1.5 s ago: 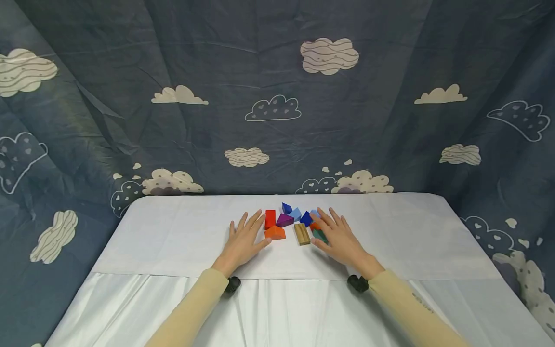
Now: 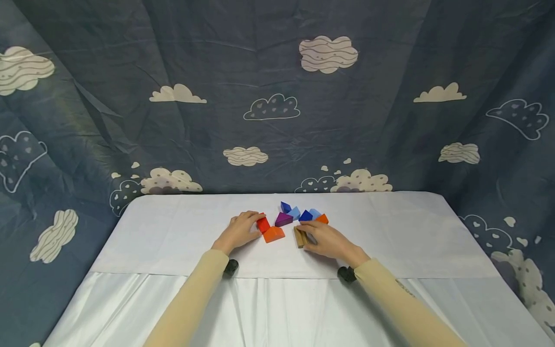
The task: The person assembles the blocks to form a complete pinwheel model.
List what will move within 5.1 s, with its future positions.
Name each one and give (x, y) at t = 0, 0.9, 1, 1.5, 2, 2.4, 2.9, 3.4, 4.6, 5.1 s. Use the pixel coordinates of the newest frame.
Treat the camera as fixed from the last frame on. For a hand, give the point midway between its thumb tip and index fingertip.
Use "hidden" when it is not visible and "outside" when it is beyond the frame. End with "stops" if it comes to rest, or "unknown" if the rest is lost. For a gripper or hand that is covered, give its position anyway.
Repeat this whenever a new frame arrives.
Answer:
red rectangular block: (263, 225) (261, 224) (259, 224) (270, 228) (290, 239) (296, 251) (297, 255) stops
pair of wooden sticks: (301, 237) (301, 237) (300, 237) (301, 245) (300, 265) (301, 280) stops
left hand: (272, 223) (271, 225) (270, 224) (280, 228) (300, 240) (305, 252) (305, 257) (294, 264) (295, 268) unknown
right hand: (307, 237) (307, 237) (307, 237) (307, 244) (308, 265) (309, 279) (309, 284) (311, 284) (310, 282) (319, 249)

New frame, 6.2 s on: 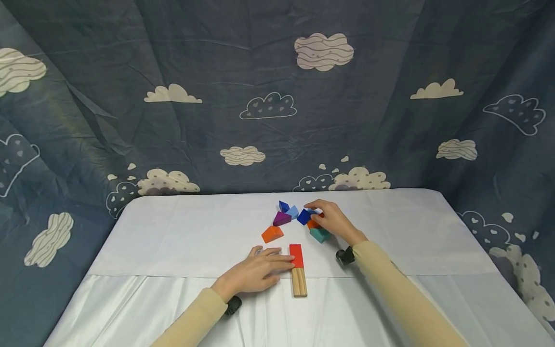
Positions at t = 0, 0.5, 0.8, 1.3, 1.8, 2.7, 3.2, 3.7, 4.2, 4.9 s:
dark blue triangular block: (304, 217) (304, 217) (304, 217) (304, 220) (303, 220) (304, 216) (300, 223) (296, 234) (294, 240) (296, 239)
right hand: (315, 211) (313, 212) (312, 212) (312, 214) (312, 215) (315, 214) (312, 221) (306, 231) (304, 236) (307, 237)

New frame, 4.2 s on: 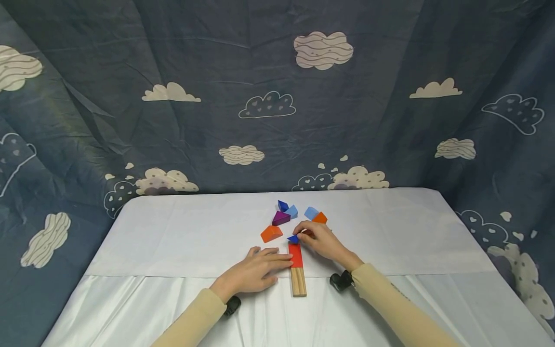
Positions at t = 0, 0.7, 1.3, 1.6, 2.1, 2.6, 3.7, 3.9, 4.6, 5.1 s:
teal triangular block: (323, 233) (323, 233) (323, 233) (323, 233) (323, 233) (323, 233) (323, 233) (319, 234) (302, 236) (300, 235)
right hand: (303, 235) (306, 237) (303, 237) (303, 237) (304, 237) (318, 225) (332, 231) (329, 232) (310, 236) (308, 236)

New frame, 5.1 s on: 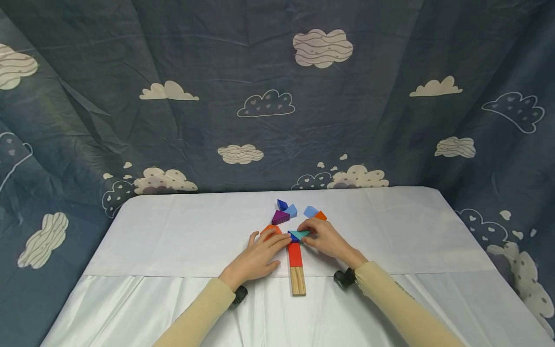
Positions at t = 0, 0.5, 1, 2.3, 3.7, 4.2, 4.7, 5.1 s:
light blue triangular block: (310, 211) (310, 211) (309, 213) (308, 211) (308, 209) (301, 219) (296, 226) (295, 228)
right hand: (307, 235) (308, 233) (318, 213) (318, 207) (318, 205) (310, 215) (305, 224) (304, 225)

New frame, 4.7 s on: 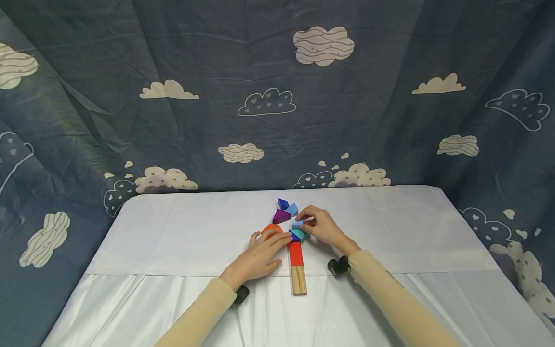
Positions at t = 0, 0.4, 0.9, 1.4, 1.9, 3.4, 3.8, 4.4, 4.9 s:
right hand: (306, 223) (305, 224) (304, 224) (304, 226) (305, 225) (328, 214) (325, 214) (324, 215) (324, 219)

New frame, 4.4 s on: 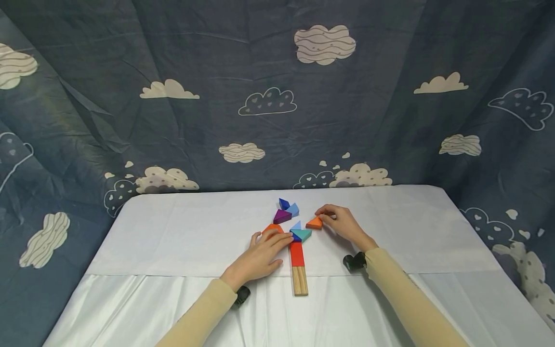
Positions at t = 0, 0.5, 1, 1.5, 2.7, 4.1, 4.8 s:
orange triangular block: (315, 223) (314, 223) (306, 218) (300, 219) (295, 222) stops
right hand: (325, 215) (325, 220) (316, 214) (310, 214) (304, 220) (307, 225) (304, 214)

